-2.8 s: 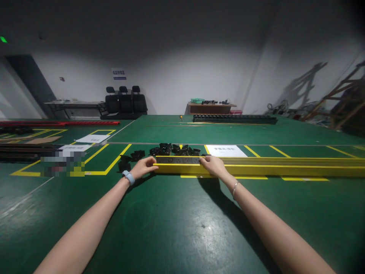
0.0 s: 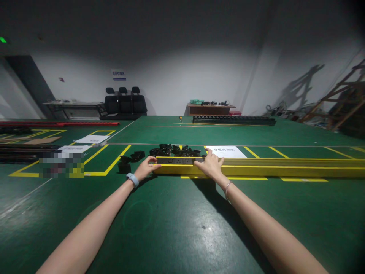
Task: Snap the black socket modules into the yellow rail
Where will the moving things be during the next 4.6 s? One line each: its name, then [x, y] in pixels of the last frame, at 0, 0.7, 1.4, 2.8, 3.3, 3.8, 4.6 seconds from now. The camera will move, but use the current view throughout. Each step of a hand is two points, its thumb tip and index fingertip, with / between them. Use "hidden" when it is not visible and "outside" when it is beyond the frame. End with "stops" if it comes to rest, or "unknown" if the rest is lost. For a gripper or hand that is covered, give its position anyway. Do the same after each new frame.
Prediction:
black socket module: [198, 161] [199, 161] [201, 160] [220, 159] [227, 161] [229, 162] [231, 162]
right hand: [196, 161]/[207, 150] [197, 161]/[207, 150] [201, 161]/[207, 150] [218, 162]/[219, 152] [223, 161]/[224, 155] [225, 161]/[230, 157] [225, 159]/[225, 154]

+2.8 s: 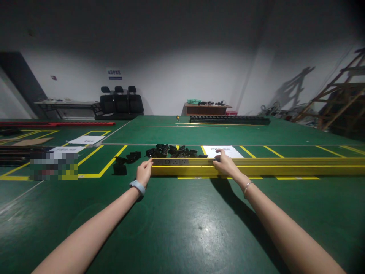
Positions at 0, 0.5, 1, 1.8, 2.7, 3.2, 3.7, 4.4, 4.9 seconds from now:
black socket module: [217, 159] [223, 160] [225, 161] [227, 162] [233, 163] stops
black socket module: [185, 161] [185, 161] [185, 161] [185, 161] [187, 162] [200, 162] [202, 162] [223, 162] [228, 162]
right hand: [215, 161]/[215, 152] [219, 161]/[221, 155] [221, 161]/[226, 156] [221, 158]/[221, 154] [185, 174]/[182, 164] [197, 168]/[197, 165] [201, 175]/[199, 167] [217, 170]/[218, 168] [191, 176]/[188, 160]

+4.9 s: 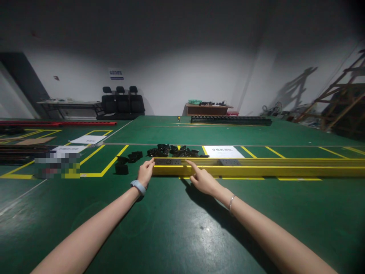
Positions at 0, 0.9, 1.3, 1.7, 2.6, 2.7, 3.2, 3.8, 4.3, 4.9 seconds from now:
long yellow rail: [257, 167] [262, 168] [261, 168] [261, 168] [259, 168] [259, 168] [263, 169] [265, 169] stops
black socket module: [178, 162] [187, 162] [194, 162] [204, 162] [220, 162] [229, 163] stops
black socket module: [169, 162] [169, 162] [169, 162] [169, 162] [169, 162] [169, 162] [181, 163] [191, 163] [209, 163] [223, 164]
left hand: [154, 162]/[156, 159] [161, 163]/[160, 159] [161, 163]/[160, 159] [161, 163]/[160, 159] [161, 163]/[160, 160] [161, 163]/[161, 160] [167, 167]/[167, 160] stops
right hand: [192, 176]/[189, 160] [189, 177]/[186, 164] [200, 174]/[193, 165] [208, 174]/[202, 167] [218, 169]/[218, 167] [213, 169]/[213, 166] [189, 179]/[184, 164] [192, 177]/[188, 167] [204, 173]/[206, 169] [200, 174]/[201, 164]

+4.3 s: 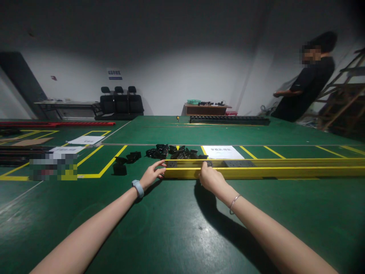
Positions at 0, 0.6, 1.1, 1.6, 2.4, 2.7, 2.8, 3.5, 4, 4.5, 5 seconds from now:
long yellow rail: [265, 169] [265, 169] [258, 169] [257, 169] [249, 168] stops
black socket module: [208, 164] [222, 163] stops
black socket module: [171, 164] [171, 164] [175, 164] [182, 164] [200, 164] [204, 163] [206, 163] [212, 163] stops
black socket module: [120, 170] [120, 170] [120, 170] [120, 170] [117, 166] [117, 167] [117, 166] [144, 162] [156, 166] stops
left hand: [166, 168]/[166, 161] [166, 168]/[166, 161] [166, 169]/[166, 160] [164, 165]/[165, 161] [136, 170]/[130, 159] [127, 171]/[120, 164] [127, 171]/[123, 166] [147, 170]/[148, 157] [161, 174]/[162, 160] [161, 172]/[161, 160] [161, 172]/[160, 157]
right hand: [203, 173]/[205, 169] [199, 174]/[200, 164] [183, 182]/[178, 167] [184, 179]/[180, 166] [204, 175]/[198, 166] [209, 175]/[201, 166] [211, 176]/[202, 167] [201, 172]/[198, 161] [186, 188]/[178, 180] stops

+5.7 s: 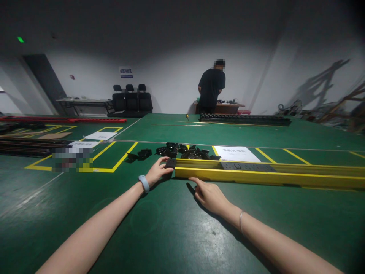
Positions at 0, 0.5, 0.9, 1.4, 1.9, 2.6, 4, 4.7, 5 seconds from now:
black socket module: [171, 164] [171, 163] [173, 163] [180, 163] [185, 163] [189, 164] [207, 165] [209, 164] [210, 165]
black socket module: [132, 158] [132, 158] [132, 158] [132, 158] [132, 158] [132, 158] [131, 155] [130, 155] [143, 152]
left hand: [173, 169]/[170, 159] [175, 170]/[168, 162] [174, 170]/[168, 167] [175, 171]/[173, 170] [178, 176]/[182, 165] [170, 163]/[172, 166] [144, 158]/[137, 150] [136, 154]/[132, 151] [148, 152]/[144, 147]
right hand: [198, 191]/[190, 179] [198, 192]/[191, 179] [198, 191]/[190, 179] [198, 191]/[190, 178] [196, 188]/[191, 170] [195, 181]/[191, 165] [204, 177]/[202, 168] [204, 178]/[205, 167] [206, 177]/[206, 167]

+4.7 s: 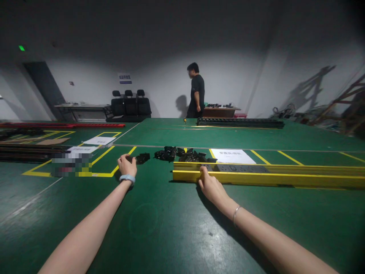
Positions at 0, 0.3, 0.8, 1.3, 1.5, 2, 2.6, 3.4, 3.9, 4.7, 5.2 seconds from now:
black socket module: [205, 167] [207, 167] [208, 167] [209, 167] [209, 168] [209, 167] [209, 167] [210, 168] [211, 167] stops
black socket module: [129, 159] [141, 156] [165, 167] [164, 168] [165, 168] [167, 168] [167, 167] [168, 166] [170, 167] [174, 166] [180, 166]
left hand: [134, 158]/[130, 155] [147, 156]/[142, 151] [171, 171]/[166, 164] [170, 168]/[168, 166] [171, 169]/[168, 166] [172, 173]/[169, 166] [169, 171]/[169, 165] [171, 172]/[164, 167] [174, 174]/[169, 169] [174, 173]/[169, 170] [175, 173]/[178, 170]

